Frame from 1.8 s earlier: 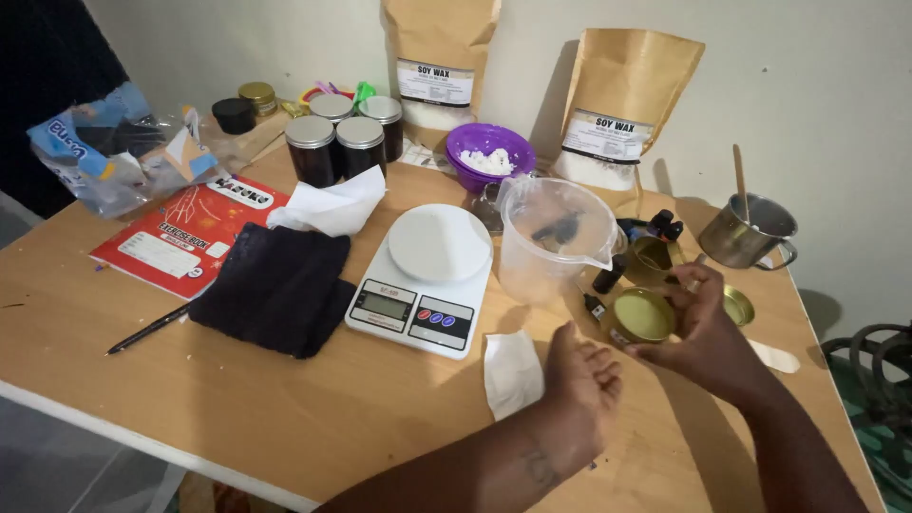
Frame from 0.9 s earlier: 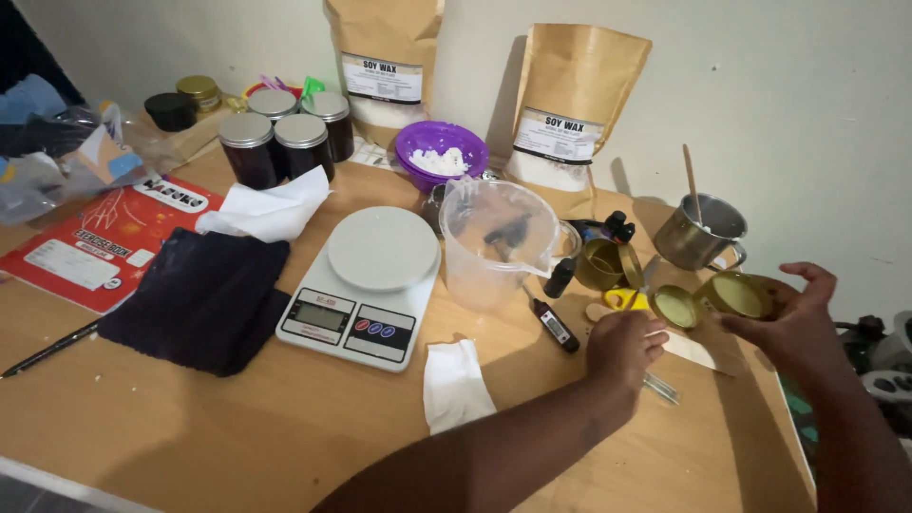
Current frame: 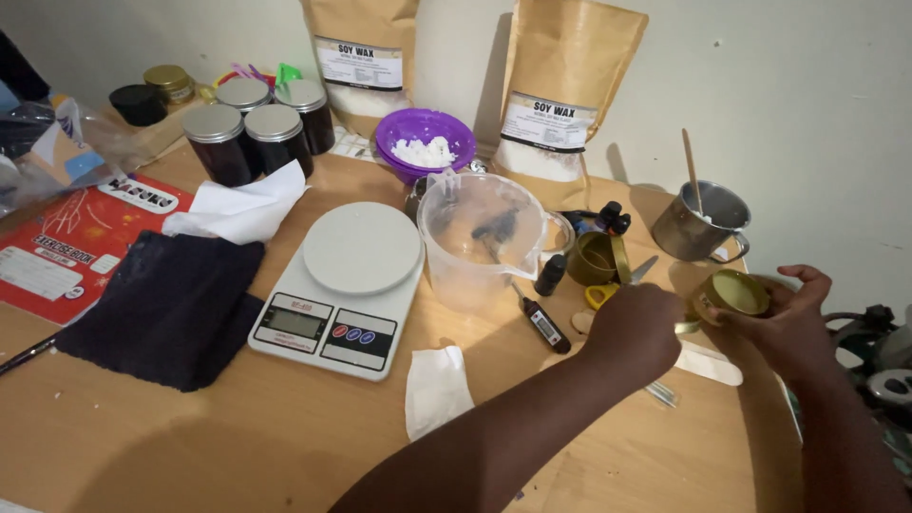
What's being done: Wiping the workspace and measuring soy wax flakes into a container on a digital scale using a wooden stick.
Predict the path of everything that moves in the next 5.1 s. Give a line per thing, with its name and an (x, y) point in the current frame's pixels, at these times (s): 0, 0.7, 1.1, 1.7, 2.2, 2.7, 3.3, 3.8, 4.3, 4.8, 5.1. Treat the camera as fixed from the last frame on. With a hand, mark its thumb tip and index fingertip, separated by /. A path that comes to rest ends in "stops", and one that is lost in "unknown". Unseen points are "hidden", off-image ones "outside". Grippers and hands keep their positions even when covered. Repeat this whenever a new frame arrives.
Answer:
gold candle tin: (732, 299) (718, 288) (726, 290) (733, 288) (703, 297) (702, 301) (718, 300) (713, 296) (700, 302) (686, 307) (686, 307)
gold tin lid: (685, 326) (721, 261) (735, 265) (759, 267) (740, 281) (722, 283) (725, 286) (713, 279) (716, 276) (698, 294) (698, 294)
left hand: (653, 336)/(659, 340) (672, 261)/(681, 253) (704, 260)/(707, 256) (720, 262)/(723, 257) (635, 256)/(657, 254) (631, 256)/(672, 254) (698, 289)/(704, 262) (717, 299)/(709, 269) (723, 303)/(705, 269) (852, 332)/(801, 280) (764, 427)/(723, 417)
right hand: (716, 313)/(785, 276) (692, 306)/(749, 268) (705, 321)/(799, 257) (725, 299)/(793, 244) (716, 297)/(736, 265) (697, 303)/(715, 269) (703, 304)/(711, 272) (697, 311)/(711, 274) (702, 308)/(710, 278) (739, 296)/(727, 273) (717, 308)/(716, 269)

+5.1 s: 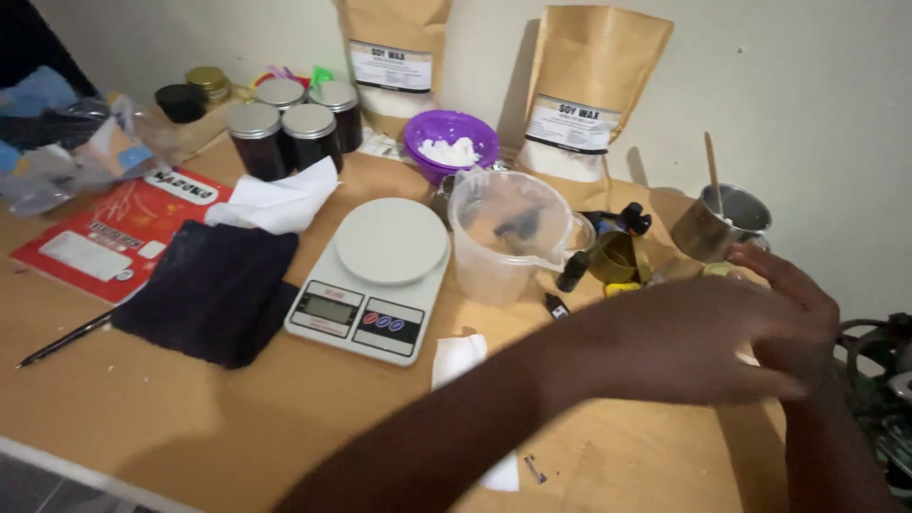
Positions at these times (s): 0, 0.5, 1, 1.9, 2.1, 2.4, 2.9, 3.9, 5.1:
white wet wipe: (463, 365) (463, 365) (485, 426) (530, 351) (531, 350) (553, 347) (522, 377) (555, 397) (549, 382)
left hand: (795, 385)/(754, 378) (506, 311)/(502, 303) (493, 373)/(490, 379) (499, 318)/(502, 319) (508, 326)/(477, 321) (548, 379)/(550, 331) (512, 340)/(527, 307) (552, 365)/(538, 368) (558, 373)/(579, 356)
right hand: (743, 289)/(742, 252) (481, 386)/(497, 367) (490, 390)/(494, 391) (570, 348)/(563, 340) (571, 351)/(576, 345) (571, 344)/(558, 337) (565, 369)/(567, 350) (587, 348)/(583, 353) (566, 358)/(553, 314)

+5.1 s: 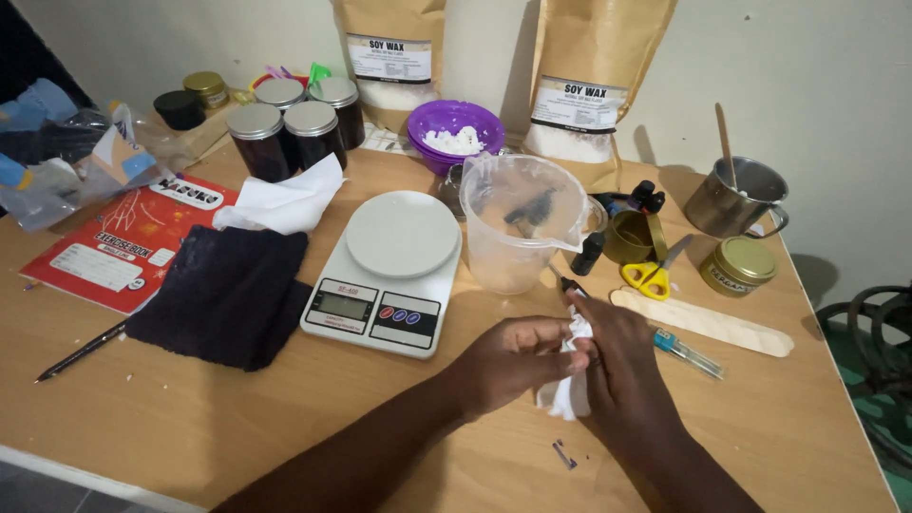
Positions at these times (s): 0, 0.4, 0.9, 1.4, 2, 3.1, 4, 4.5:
white wet wipe: (570, 370) (559, 407) (571, 373) (569, 364) (561, 367) (557, 346) (572, 369) (672, 293)
left hand: (580, 360)/(600, 343) (578, 375)/(557, 368) (564, 371)/(561, 371) (567, 346)/(550, 351) (571, 357)/(547, 314) (564, 357)/(532, 348) (570, 373)/(575, 342) (509, 293)/(528, 288)
right hand: (588, 344)/(571, 301) (577, 355)/(593, 385) (599, 324)/(607, 314) (592, 338)/(581, 329) (568, 348)/(577, 342) (567, 359)/(578, 349) (565, 345)/(580, 359) (699, 305)/(678, 285)

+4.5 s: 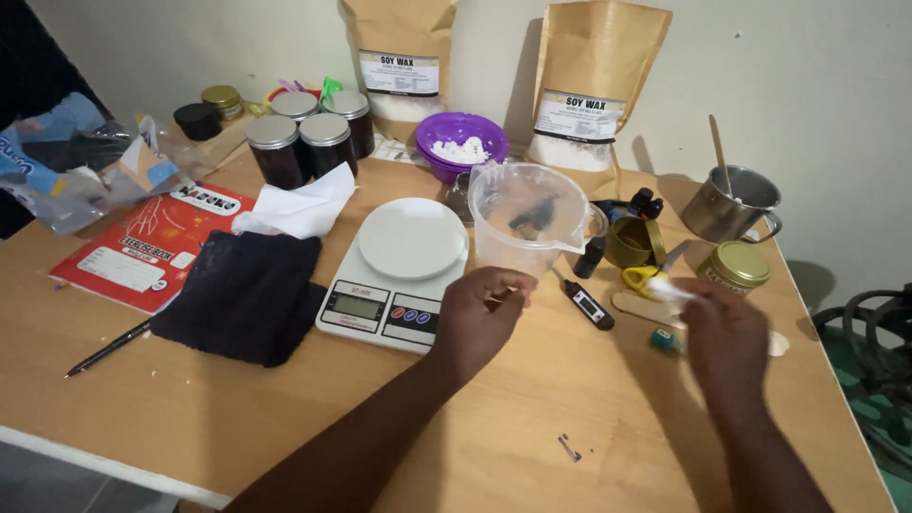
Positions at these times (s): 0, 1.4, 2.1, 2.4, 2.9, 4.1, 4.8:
white wet wipe: (670, 292) (749, 328) (749, 328) (734, 315) (619, 351) (507, 375) (326, 249)
left hand: (516, 291)/(534, 287) (388, 232)/(359, 236) (389, 231)/(357, 235) (403, 232)/(386, 215) (409, 237)/(395, 225) (397, 220)/(395, 217) (318, 245)/(325, 267)
right hand: (696, 303)/(676, 284) (640, 309)/(632, 294) (592, 318)/(581, 311) (716, 322)/(732, 314) (632, 368)/(636, 386) (518, 367)/(508, 352) (416, 318)/(430, 271)

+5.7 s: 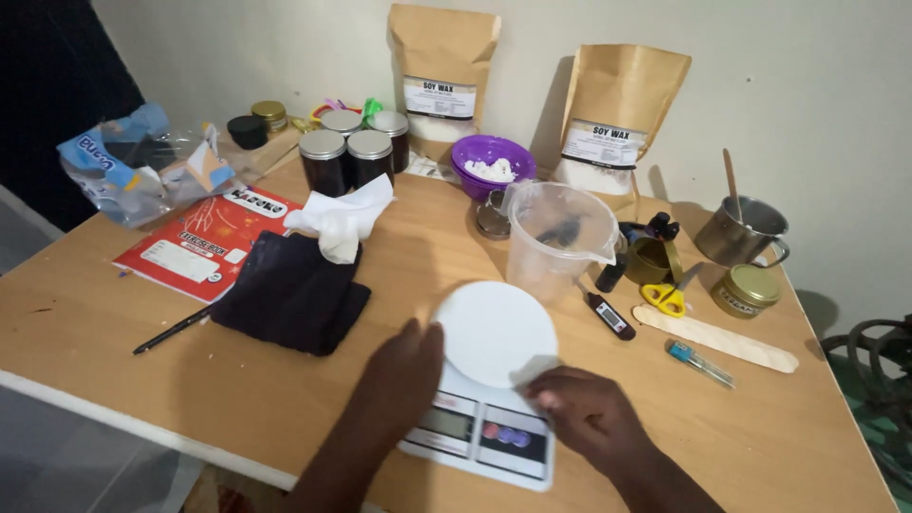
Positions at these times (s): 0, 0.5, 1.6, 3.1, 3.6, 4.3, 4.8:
white digital scale: (484, 385) (568, 340) stops
clear plastic measuring jug: (557, 242) (557, 242) (581, 255) (601, 254) stops
left hand: (431, 354)/(433, 354) (539, 268)/(525, 231) (571, 235)/(574, 232) (488, 252)/(497, 251) (492, 249)/(512, 270) (496, 247)/(510, 275) (517, 258)/(523, 284)
right hand: (544, 396)/(528, 408) (701, 304)/(654, 345) (566, 346)/(612, 294) (597, 358)/(589, 369) (622, 328)/(613, 310) (627, 327)/(617, 313) (640, 324)/(631, 315)

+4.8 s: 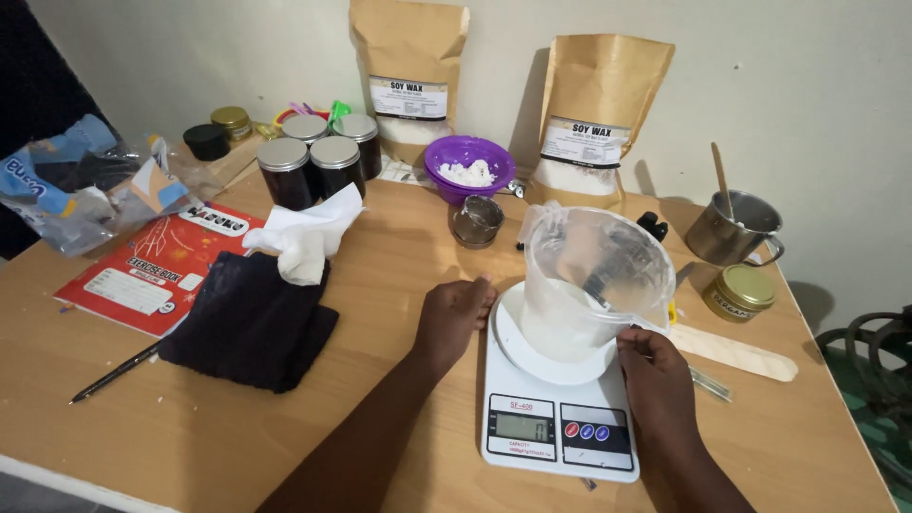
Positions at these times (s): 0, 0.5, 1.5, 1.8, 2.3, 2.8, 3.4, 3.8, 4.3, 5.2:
kraft soy wax bag: (597, 120) (597, 120) (597, 120) (597, 120) (597, 120) (597, 120) (597, 120) (592, 114) (592, 107) (479, 14)
left hand: (490, 277)/(499, 302) (487, 277)/(498, 292) (498, 279)/(520, 278) (496, 281)/(520, 278) (471, 265)/(485, 259) (465, 262)/(482, 265) (458, 263)/(460, 299) (459, 263)/(478, 287) (450, 259)/(475, 285) (373, 256)/(467, 228)
right hand: (624, 346)/(614, 335) (622, 342)/(612, 333) (623, 347)/(616, 310) (621, 351)/(614, 313) (633, 338)/(635, 324) (640, 335)/(651, 326) (667, 135)/(665, 140) (637, 121)/(625, 132) (640, 122)/(626, 133) outside

